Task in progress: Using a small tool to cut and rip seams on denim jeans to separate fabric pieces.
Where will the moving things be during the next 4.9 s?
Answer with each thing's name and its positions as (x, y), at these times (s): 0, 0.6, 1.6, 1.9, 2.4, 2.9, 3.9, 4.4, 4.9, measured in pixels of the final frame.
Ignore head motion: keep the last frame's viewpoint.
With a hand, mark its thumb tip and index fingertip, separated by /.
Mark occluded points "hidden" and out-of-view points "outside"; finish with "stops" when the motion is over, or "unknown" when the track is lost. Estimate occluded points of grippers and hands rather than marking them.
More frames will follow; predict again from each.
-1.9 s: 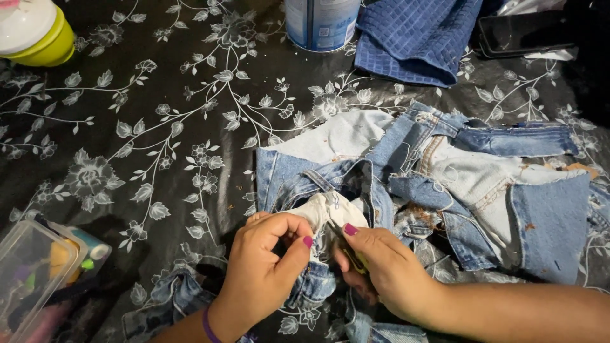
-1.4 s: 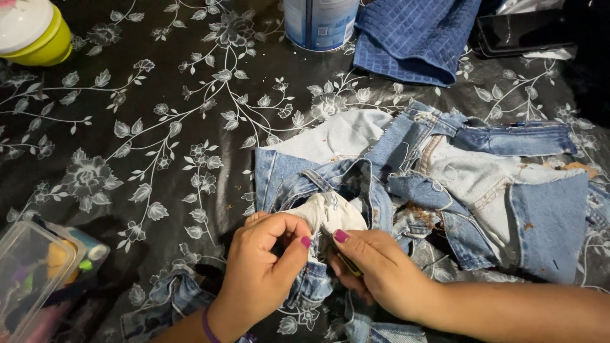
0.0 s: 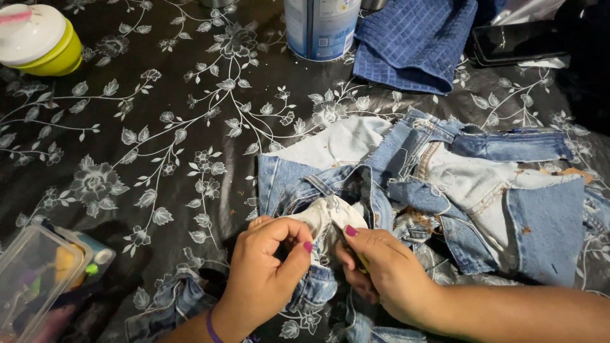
small yellow thread snips: (354, 254) (343, 258) (342, 257) (356, 246) (353, 229) (361, 236) (342, 260) (345, 286) (359, 257)
left hand: (306, 243)/(309, 252) (305, 249)/(307, 255) (308, 253)/(311, 260) (304, 252)/(310, 255) (334, 260)/(305, 254) (304, 243)/(290, 265) (302, 233)/(293, 251) (293, 231)/(284, 251) (302, 234)/(291, 251)
right hand: (347, 228)/(350, 269) (339, 236)/(344, 276) (339, 237)/(355, 273) (333, 249)/(335, 255) (330, 239)/(334, 248) (346, 233)/(346, 240) (340, 263)/(323, 238) (333, 291)/(343, 283) (346, 254)/(344, 257)

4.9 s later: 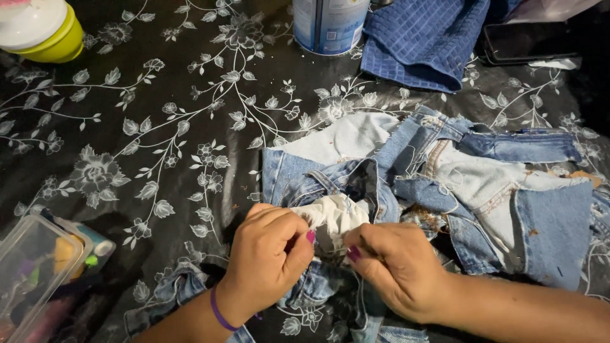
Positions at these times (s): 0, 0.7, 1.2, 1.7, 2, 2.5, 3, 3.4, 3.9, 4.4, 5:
small yellow thread snips: (367, 256) (365, 247) (364, 241) (361, 236) (362, 241) (359, 249) (358, 248) (356, 245) (357, 254) (359, 239) (358, 241)
left hand: (309, 231)/(297, 248) (314, 239)/(300, 255) (316, 235)/(312, 243) (319, 235)/(314, 244) (327, 242)/(311, 249) (317, 249)/(314, 246) (312, 246)/(311, 250) (325, 249)/(313, 252) (322, 246)/(315, 249) (324, 242)/(306, 263) (324, 243)/(307, 264)
right hand: (355, 253)/(351, 255) (345, 244)/(348, 262) (329, 248)/(332, 243) (333, 240)/(332, 245) (330, 246)/(330, 248) (334, 243)/(332, 251) (338, 244)/(334, 247) (340, 241)/(335, 246) (336, 248)/(334, 252) (337, 238)/(351, 254) (342, 243)/(343, 248)

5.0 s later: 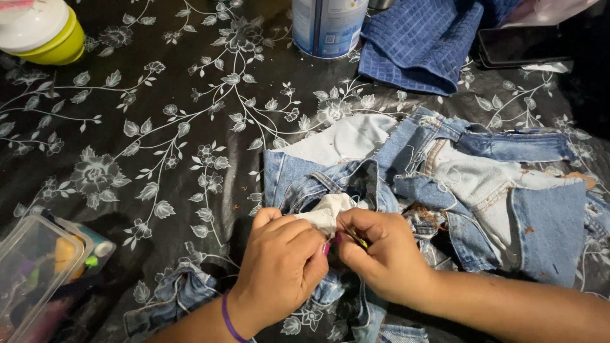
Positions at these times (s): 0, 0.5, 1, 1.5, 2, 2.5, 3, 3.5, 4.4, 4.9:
cut-up blue denim jeans: (386, 202) (387, 190) (386, 198) (387, 201) (388, 190) (389, 187) (391, 199) (390, 201) stops
small yellow thread snips: (358, 239) (366, 228) (364, 231) (359, 245) (372, 221) (368, 218) hidden hidden hidden hidden
left hand: (325, 241)/(308, 262) (325, 247)/(310, 268) (346, 259)/(324, 226) (316, 236)/(317, 228) (313, 233)/(318, 233) (320, 233)/(326, 234) (319, 228)/(327, 228) (312, 227)/(323, 232) stops
right hand: (342, 241)/(343, 246) (337, 236)/(343, 223) (337, 240)/(331, 225) (331, 248)/(337, 226) (359, 219)/(355, 223) (355, 221)/(349, 215) (346, 259)/(346, 248) (345, 253)/(349, 244) (343, 251)/(345, 247) (341, 244)/(350, 255)

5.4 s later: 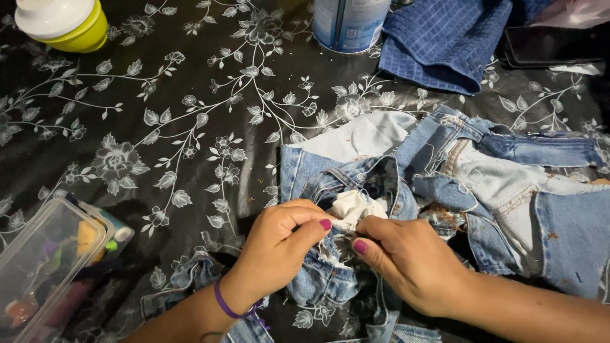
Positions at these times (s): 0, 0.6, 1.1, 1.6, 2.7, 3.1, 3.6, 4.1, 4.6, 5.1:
left hand: (329, 220)/(335, 233) (331, 222)/(337, 234) (328, 220)/(335, 231) (329, 225)/(340, 228) (329, 227)/(341, 223) (330, 228)/(342, 224) (334, 229)/(344, 228) (338, 232)/(348, 229) (332, 224)/(343, 223) (332, 226)/(342, 225)

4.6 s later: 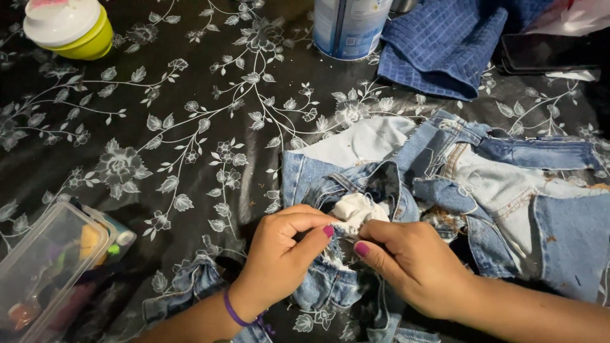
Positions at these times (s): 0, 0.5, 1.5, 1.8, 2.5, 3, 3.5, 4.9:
left hand: (331, 227)/(342, 226) (331, 229)/(341, 228) (325, 231)/(330, 231) (324, 230)/(329, 231) (328, 235)/(333, 237) (324, 231)/(329, 235) stops
right hand: (358, 245)/(369, 261) (354, 246)/(372, 260) (356, 242)/(351, 276) (357, 236)/(349, 273) (366, 237)/(352, 265) (357, 241)/(351, 278) stops

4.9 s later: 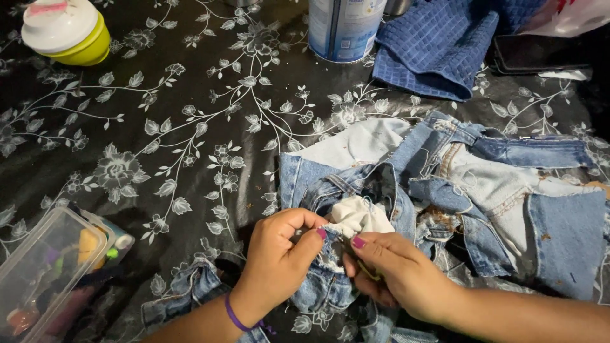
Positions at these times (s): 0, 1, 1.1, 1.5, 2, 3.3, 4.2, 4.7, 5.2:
cut-up blue denim jeans: (403, 209) (403, 208) (403, 208) (403, 208) (403, 209) (405, 210) (403, 190) (410, 208) (410, 209)
small yellow thread snips: (362, 262) (364, 260) (362, 261) (362, 261) (363, 260) (373, 250) (385, 220) (372, 261) (365, 261)
left hand: (320, 230)/(325, 232) (320, 230)/(326, 234) (321, 230)/(327, 234) (322, 230)/(326, 234) (323, 230)/(327, 235) (330, 231)/(334, 224) (320, 232)/(328, 228) (326, 232)/(329, 245) (326, 231)/(327, 248)
right hand: (353, 239)/(348, 275) (356, 239)/(350, 273) (353, 240)/(350, 275) (353, 238)/(348, 271) (356, 235)/(348, 266) (366, 228)/(354, 260) (376, 231)/(378, 221) (369, 270)/(379, 300) (360, 273)/(375, 289)

